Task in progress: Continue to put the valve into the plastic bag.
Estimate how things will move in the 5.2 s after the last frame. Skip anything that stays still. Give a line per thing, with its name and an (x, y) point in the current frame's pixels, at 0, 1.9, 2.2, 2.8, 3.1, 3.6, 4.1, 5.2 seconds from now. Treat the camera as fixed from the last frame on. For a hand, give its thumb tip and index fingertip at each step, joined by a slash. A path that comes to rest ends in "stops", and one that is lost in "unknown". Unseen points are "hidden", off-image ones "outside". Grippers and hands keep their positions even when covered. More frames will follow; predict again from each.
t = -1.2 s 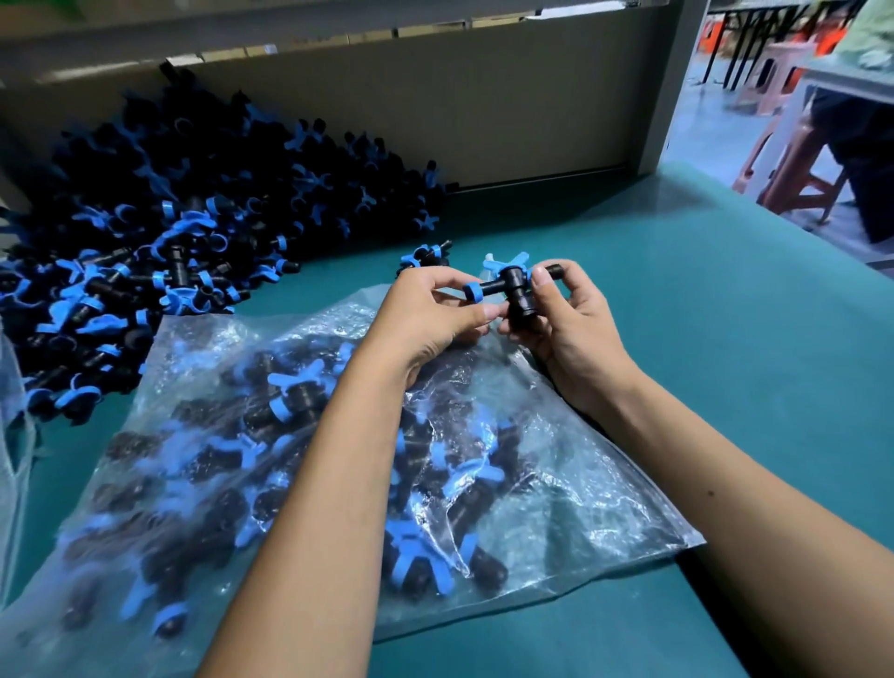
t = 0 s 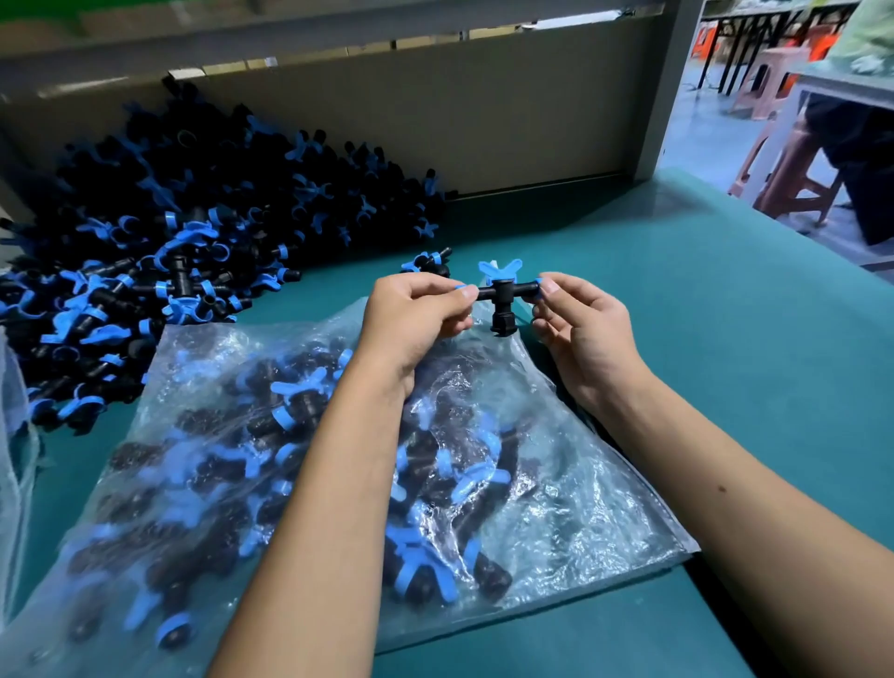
black valve with blue handle: hidden hidden hidden hidden (208, 307) (206, 304) (381, 263) (483, 304)
left hand: (471, 298)/(469, 299) (432, 253)/(457, 211) (322, 298)/(349, 280) (188, 358)/(140, 358) (194, 369)/(178, 356) (181, 359)/(163, 345) (348, 261)/(347, 247) (483, 311)/(461, 297)
right hand: (539, 288)/(538, 284) (451, 310)/(439, 324) (589, 275)/(569, 261) (264, 305)/(254, 297) (232, 314)/(201, 282) (224, 295)/(216, 291) (426, 250)/(411, 250) (506, 306)/(507, 296)

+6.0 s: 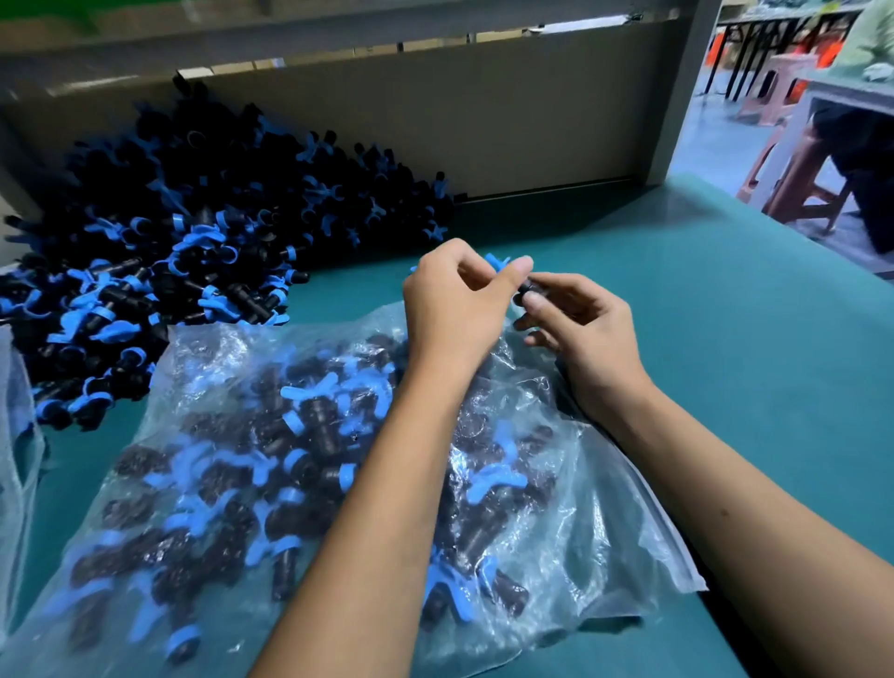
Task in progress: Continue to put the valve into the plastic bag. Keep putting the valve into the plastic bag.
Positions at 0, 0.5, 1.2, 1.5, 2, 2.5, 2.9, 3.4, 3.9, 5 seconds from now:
clear plastic zip bag of valves: (349, 489) (349, 489) (359, 477) (375, 446) (370, 468) (355, 478) (349, 492) stops
black valve with blue handle: (514, 282) (607, 256) (641, 260) (569, 283) hidden hidden hidden hidden hidden hidden
black valve with blue handle: (436, 269) (436, 269) (436, 269) (436, 269) (436, 269) (436, 269) (431, 276) (473, 264) (483, 299) (478, 315)
left hand: (521, 258)/(492, 288) (514, 377)/(540, 381) (540, 386)/(546, 377) (490, 272)/(470, 256) (516, 308)/(518, 295) (507, 364)/(520, 346) (357, 282)/(366, 269) (429, 265)/(428, 270) (453, 323)/(446, 309) (470, 320)/(460, 311)
right hand: (527, 299)/(529, 288) (636, 265)/(599, 275) (668, 256)/(636, 267) (586, 302)/(573, 266) (557, 353)/(532, 357) (504, 249)/(499, 251) (441, 293)/(434, 284) (497, 272)/(499, 269) (499, 291)/(479, 298) (490, 317)/(495, 312)

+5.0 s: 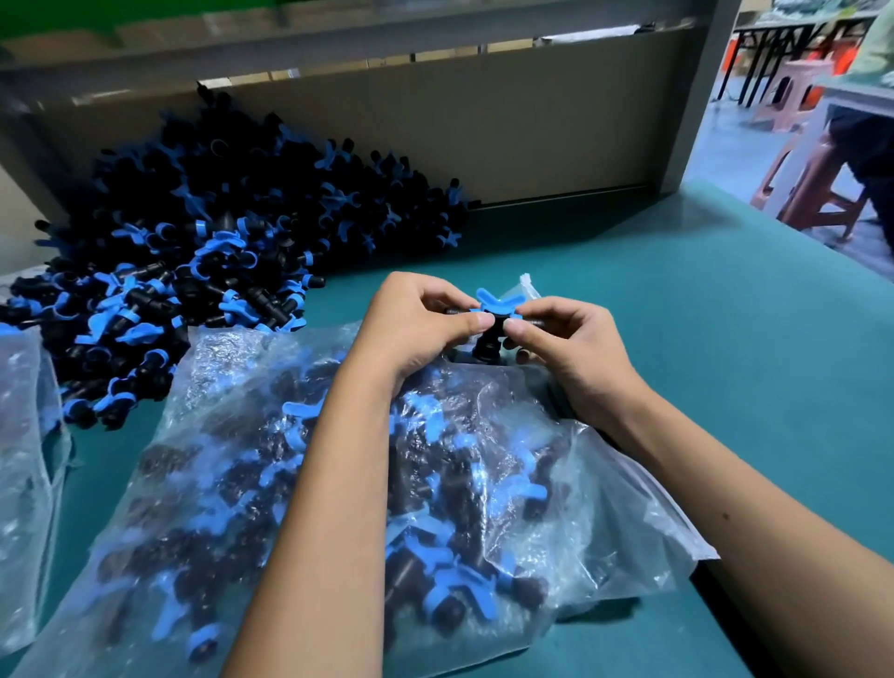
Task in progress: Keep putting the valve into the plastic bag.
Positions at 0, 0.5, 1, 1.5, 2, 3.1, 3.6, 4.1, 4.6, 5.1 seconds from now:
clear plastic zip bag of valves: (377, 503) (377, 503) (377, 503) (367, 487) (395, 453) (380, 501) stops
black valve with blue handle: (494, 322) (509, 288) (583, 264) (626, 271) (600, 272) hidden hidden hidden hidden hidden
black valve with blue handle: hidden hidden hidden hidden hidden hidden hidden (352, 275) (489, 283) (510, 307)
left hand: (487, 326)/(478, 317) (516, 258)/(496, 287) (526, 389)/(516, 377) (527, 394)/(517, 377) (460, 251)/(463, 259) (327, 298)/(346, 302) (250, 352)/(282, 334) (284, 297)/(299, 301) (471, 280)/(467, 285) (499, 317)/(487, 306)
right hand: (507, 323)/(512, 318) (515, 313)/(525, 310) (589, 296)/(562, 285) (634, 291)/(618, 282) (600, 290)/(595, 297) (408, 215)/(405, 224) (296, 320)/(243, 302) (358, 278)/(348, 256) (512, 286)/(517, 264) (532, 299)/(523, 305)

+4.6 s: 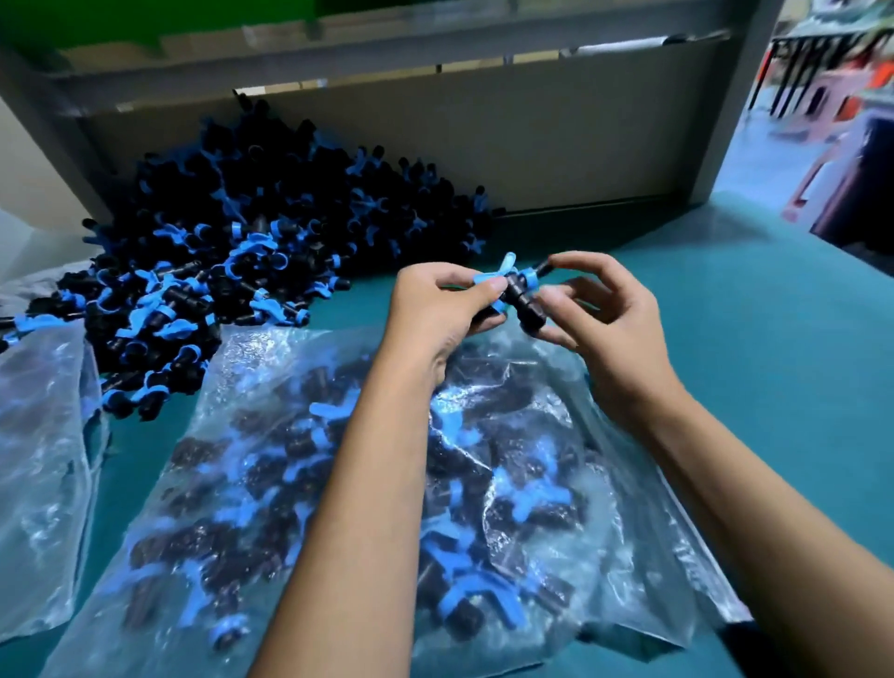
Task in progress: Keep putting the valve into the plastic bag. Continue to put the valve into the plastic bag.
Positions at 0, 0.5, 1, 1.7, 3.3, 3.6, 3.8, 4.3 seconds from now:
clear plastic zip bag of valves: (412, 503) (412, 503) (412, 503) (412, 503) (408, 474) (422, 481) (410, 494) (410, 494)
black valve with blue handle: (517, 291) (536, 316) (534, 310) (524, 288) hidden hidden hidden hidden
left hand: (499, 288)/(495, 293) (525, 325)/(513, 314) (498, 309)/(491, 303) (505, 288)/(492, 294) (561, 291)/(549, 292) (531, 252)/(530, 281) (429, 248)/(437, 280) (313, 343)/(304, 357)
right hand: (540, 295)/(545, 273) (560, 308)/(550, 313) (575, 309)/(575, 305) (563, 307)/(584, 301) (482, 354)/(479, 331) (559, 320)/(552, 317) (649, 246)/(649, 247) (322, 292)/(326, 305)

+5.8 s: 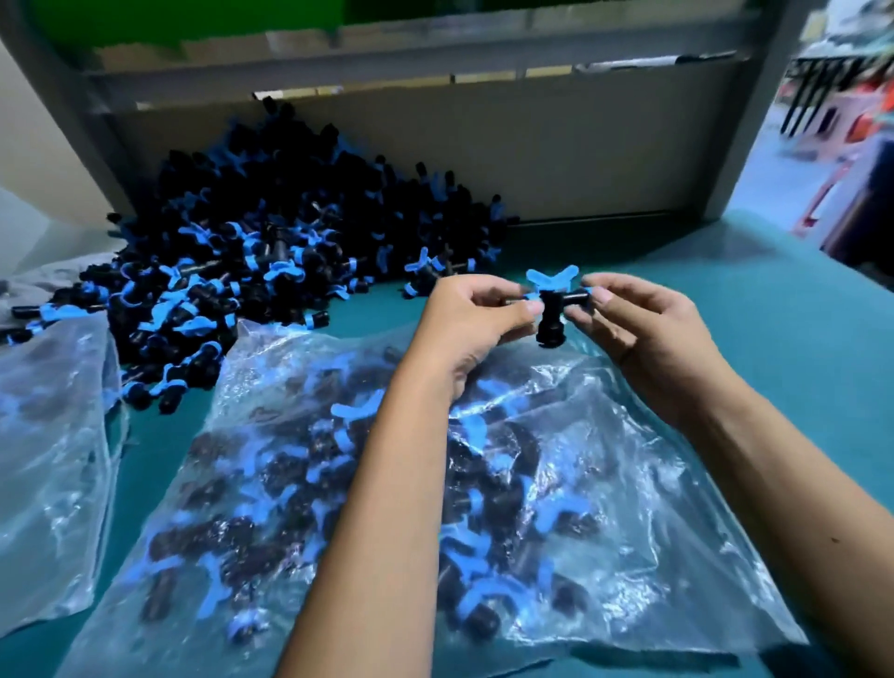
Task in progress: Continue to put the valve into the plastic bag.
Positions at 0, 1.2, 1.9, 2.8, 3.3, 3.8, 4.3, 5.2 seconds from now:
clear plastic zip bag of valves: (433, 503) (433, 503) (433, 503) (434, 479) (436, 481) (425, 495) stops
black valve with blue handle: (553, 303) (565, 321) (626, 280) hidden hidden hidden hidden hidden
black valve with blue handle: hidden hidden hidden hidden hidden (482, 310) (588, 294) (558, 306)
left hand: (533, 315)/(528, 304) (535, 320)/(523, 324) (636, 286)/(591, 315) (595, 326)/(583, 330) (549, 280)/(549, 306) (410, 265)/(436, 288) (553, 292)/(546, 266) (512, 307)/(515, 302)
right hand: (594, 296)/(587, 287) (608, 315)/(614, 309) (605, 317)/(599, 307) (539, 353)/(552, 344) (606, 253)/(599, 254) (497, 318)/(473, 302) (589, 264)/(577, 280) (603, 303)/(605, 296)

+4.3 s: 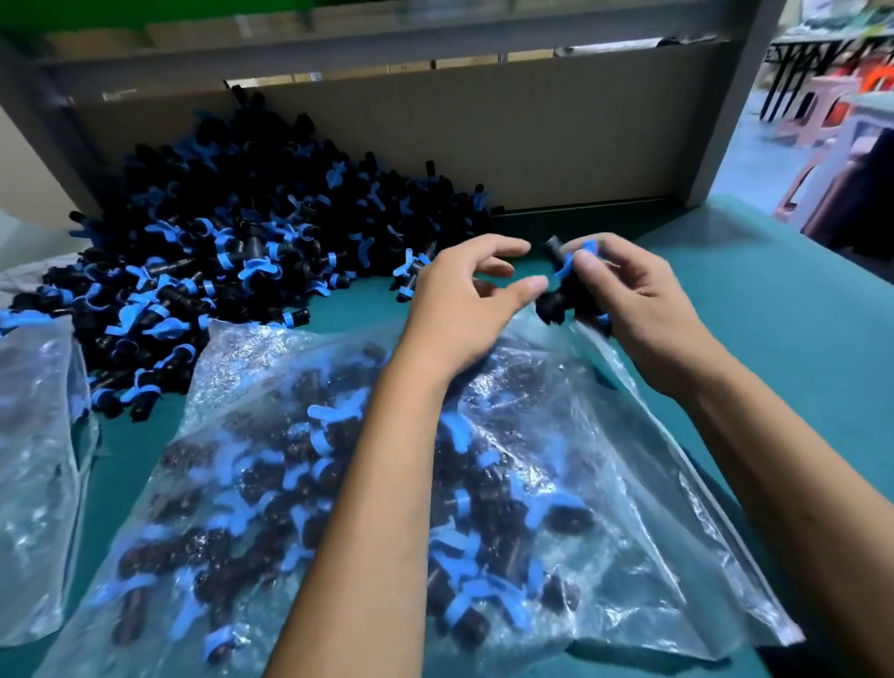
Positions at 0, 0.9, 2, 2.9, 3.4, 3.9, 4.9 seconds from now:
clear plastic zip bag of valves: (412, 496) (412, 496) (412, 496) (400, 480) (388, 481) (395, 492) (376, 500)
black valve with blue handle: (573, 284) (542, 297) (597, 261) hidden hidden hidden hidden
left hand: (537, 283)/(528, 256) (495, 299)/(498, 294) (564, 311)/(595, 302) (521, 242)/(542, 233) (640, 308)/(685, 306) (575, 279)/(611, 271) (347, 293)/(362, 272)
right hand: (573, 253)/(561, 270) (588, 293)/(590, 285) (607, 282)/(577, 294) (567, 379)/(544, 352) unknown

